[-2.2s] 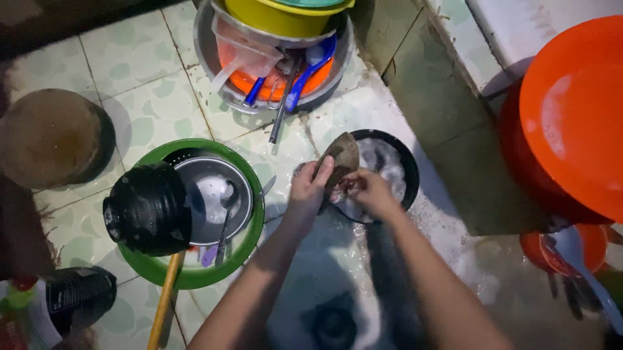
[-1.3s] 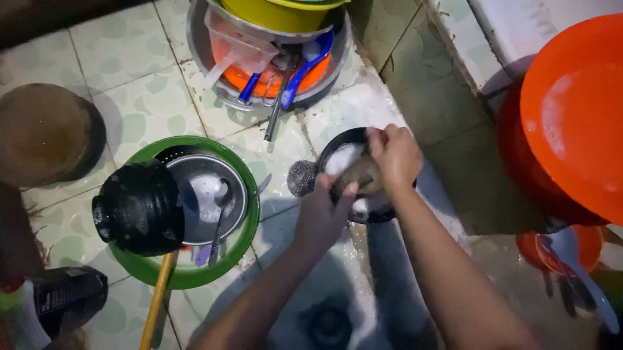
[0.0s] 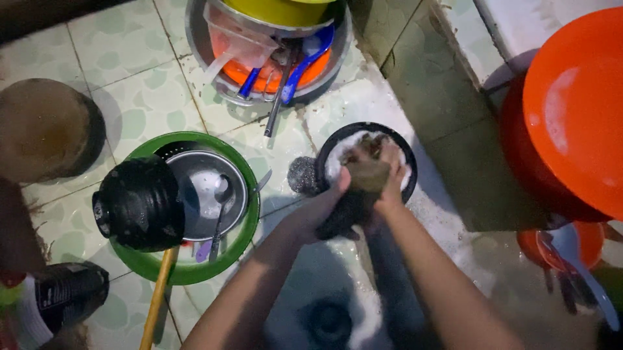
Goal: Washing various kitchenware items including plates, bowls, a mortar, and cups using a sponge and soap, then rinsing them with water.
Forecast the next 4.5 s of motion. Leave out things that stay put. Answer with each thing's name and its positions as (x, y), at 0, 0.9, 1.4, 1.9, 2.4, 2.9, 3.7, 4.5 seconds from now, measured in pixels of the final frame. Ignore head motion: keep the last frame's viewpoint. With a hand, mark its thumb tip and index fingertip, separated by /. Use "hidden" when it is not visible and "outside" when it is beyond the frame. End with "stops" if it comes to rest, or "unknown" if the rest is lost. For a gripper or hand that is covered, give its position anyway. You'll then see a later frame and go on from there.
stone pestle: (356, 194) (332, 204) (242, 161) (214, 183) (228, 195) stops
dishwashing sponge cloth: (370, 149) (338, 168) (365, 170) (362, 164) (366, 159) (387, 156) (428, 177) (455, 237)
round stone mortar: (45, 130) (45, 130) (45, 130) (45, 130) (45, 130) (40, 129) (87, 83) (369, 158)
black plastic bowl: (367, 169) (367, 169) (367, 169) (367, 169) (367, 169) (377, 163) (419, 184) (463, 241)
left hand: (339, 173)/(374, 199) (331, 155)/(354, 160) (266, 161)/(240, 157) (227, 188)/(188, 179) (118, 128)/(74, 126) (52, 151)/(64, 158) (81, 130)/(82, 125) (324, 176)/(323, 176)
right hand: (364, 153)/(368, 152) (324, 160)/(336, 165) (356, 164)/(368, 166) (347, 179)/(360, 158) (344, 189)/(353, 155) (367, 186)/(374, 157) (400, 196)/(416, 172) (448, 238)/(472, 235)

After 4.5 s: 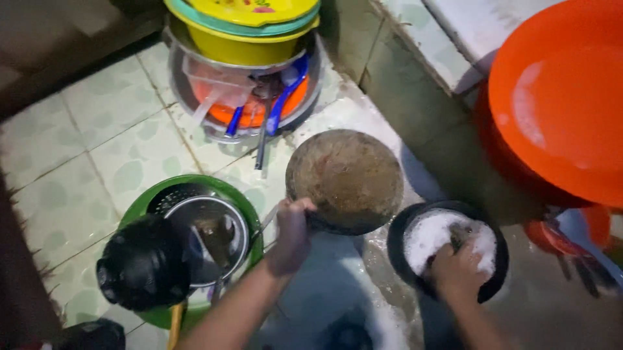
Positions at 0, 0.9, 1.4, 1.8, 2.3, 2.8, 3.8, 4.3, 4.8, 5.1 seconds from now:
dishwashing sponge cloth: (456, 241) (433, 196) (387, 107) (440, 249) (430, 248) (392, 176) (446, 231) stops
round stone mortar: (345, 181) (363, 179) stops
steel wool scourer: (285, 198) (285, 198) (285, 198) (292, 199) (300, 200) (367, 203) (355, 153) (367, 152) (352, 151) (349, 209)
left hand: (307, 203)/(307, 202) (349, 172)/(334, 167) (367, 142)/(340, 132) (325, 193)/(309, 179) (299, 203)/(295, 180) (379, 171)/(368, 153) (332, 157)/(325, 155) (325, 150)/(328, 149) (323, 148)/(325, 150) (324, 145)/(324, 146)
right hand: (447, 245)/(471, 237) (440, 186)/(443, 160) (401, 104)/(394, 78) (442, 246)/(452, 246) (432, 259)/(435, 234) (382, 167)/(396, 176) (362, 171)/(371, 141) (377, 159)/(382, 147) (368, 164)/(366, 140) (361, 211)/(344, 194)

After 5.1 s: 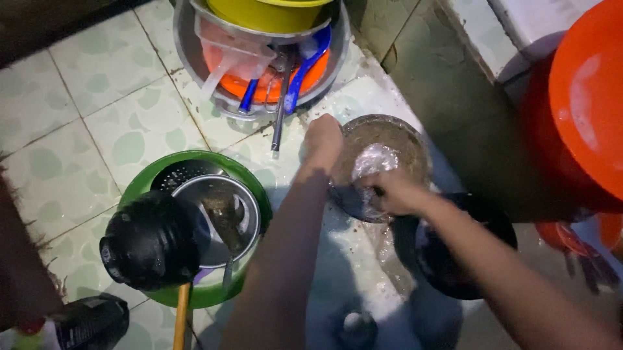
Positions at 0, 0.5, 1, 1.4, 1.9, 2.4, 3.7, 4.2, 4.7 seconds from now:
steel wool scourer: (361, 197) (375, 199) (363, 189) (357, 199) (360, 201) (363, 191) (394, 189) (377, 181) (374, 162)
left hand: (333, 125)/(333, 126) (336, 138)/(337, 131) (332, 128)/(333, 128) (335, 125)/(335, 126) (332, 126)/(333, 127) (340, 132)/(342, 127) (336, 127)/(338, 124) (337, 138)/(340, 125) (336, 135)/(339, 125)
right hand: (370, 199)/(354, 180) (384, 198)/(360, 187) (380, 188)/(377, 167) (375, 201)/(367, 178) (377, 211)/(361, 190) (370, 196)/(356, 174) (403, 180)/(407, 169) (381, 189)/(389, 178) (378, 173)/(377, 152)

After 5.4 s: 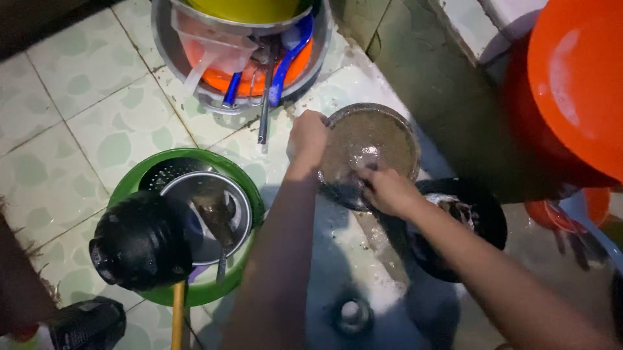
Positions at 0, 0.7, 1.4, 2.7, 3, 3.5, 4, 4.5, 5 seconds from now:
dishwashing sponge cloth: (454, 214) (454, 214) (454, 214) (383, 114) (352, 129) (335, 195) (390, 123) (328, 184) (351, 241)
steel wool scourer: (350, 188) (362, 207) (422, 179) (309, 112) (305, 117) (306, 119) (306, 121) (305, 124) (329, 122)
left hand: (326, 126)/(326, 121) (324, 127)/(324, 122) (391, 145)/(365, 130) (331, 126)/(310, 118) (320, 132)/(304, 121) (315, 133)/(301, 121) (319, 135)/(303, 120) (320, 131)/(298, 120) (330, 124)/(314, 125)
right hand: (371, 185)/(362, 172) (387, 211)/(367, 192) (402, 196)/(401, 165) (383, 116)/(391, 103) (331, 146)/(352, 116) (337, 202)/(330, 191) (351, 148)/(374, 115) (331, 185)/(328, 171) (338, 243)/(335, 232)

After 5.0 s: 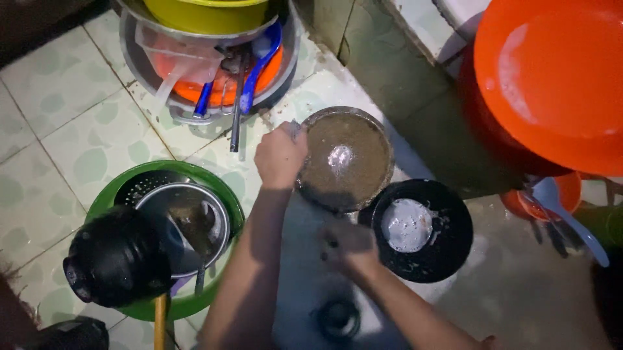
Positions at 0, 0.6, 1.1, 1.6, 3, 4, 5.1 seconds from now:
dishwashing sponge cloth: (335, 245) (446, 198) (428, 209) (416, 234) (400, 189) (352, 141) (414, 165)
black plastic bowl: (422, 230) (422, 230) (422, 230) (422, 230) (365, 163) (381, 140) (343, 108)
steel wool scourer: (292, 129) (449, 184) (444, 204) (476, 217) (476, 217) (476, 217) hidden
left hand: (306, 131)/(291, 133) (423, 186)/(406, 163) (418, 178)/(408, 178) (408, 194)/(392, 184) (326, 154)/(317, 137) (323, 125)/(333, 119) (274, 96)/(296, 96)
right hand: (322, 248)/(318, 237) (441, 194)/(444, 188) (435, 200)/(429, 190) (450, 210)/(466, 203) (432, 211)/(469, 178) (330, 177)/(330, 133) (414, 155)/(421, 151)

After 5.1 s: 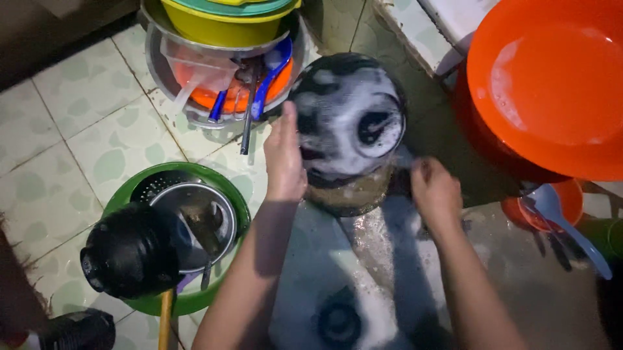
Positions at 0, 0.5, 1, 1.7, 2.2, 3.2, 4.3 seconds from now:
dishwashing sponge cloth: (415, 175) (432, 190) (387, 85) (430, 216) (393, 164) (44, 190) hidden
black plastic bowl: (348, 119) (360, 141) (338, 129) (345, 142) (343, 165) stops
left hand: (284, 106)/(305, 106) (345, 136)/(352, 141) (278, 120)/(300, 124) (382, 173)/(354, 171) (402, 174)/(369, 122) (21, 202)/(19, 244) outside
right hand: (415, 166)/(423, 163) (424, 199)/(438, 173) (392, 83)/(382, 96) (424, 230)/(446, 205) (395, 172)/(423, 140) (268, 223)/(251, 181) outside

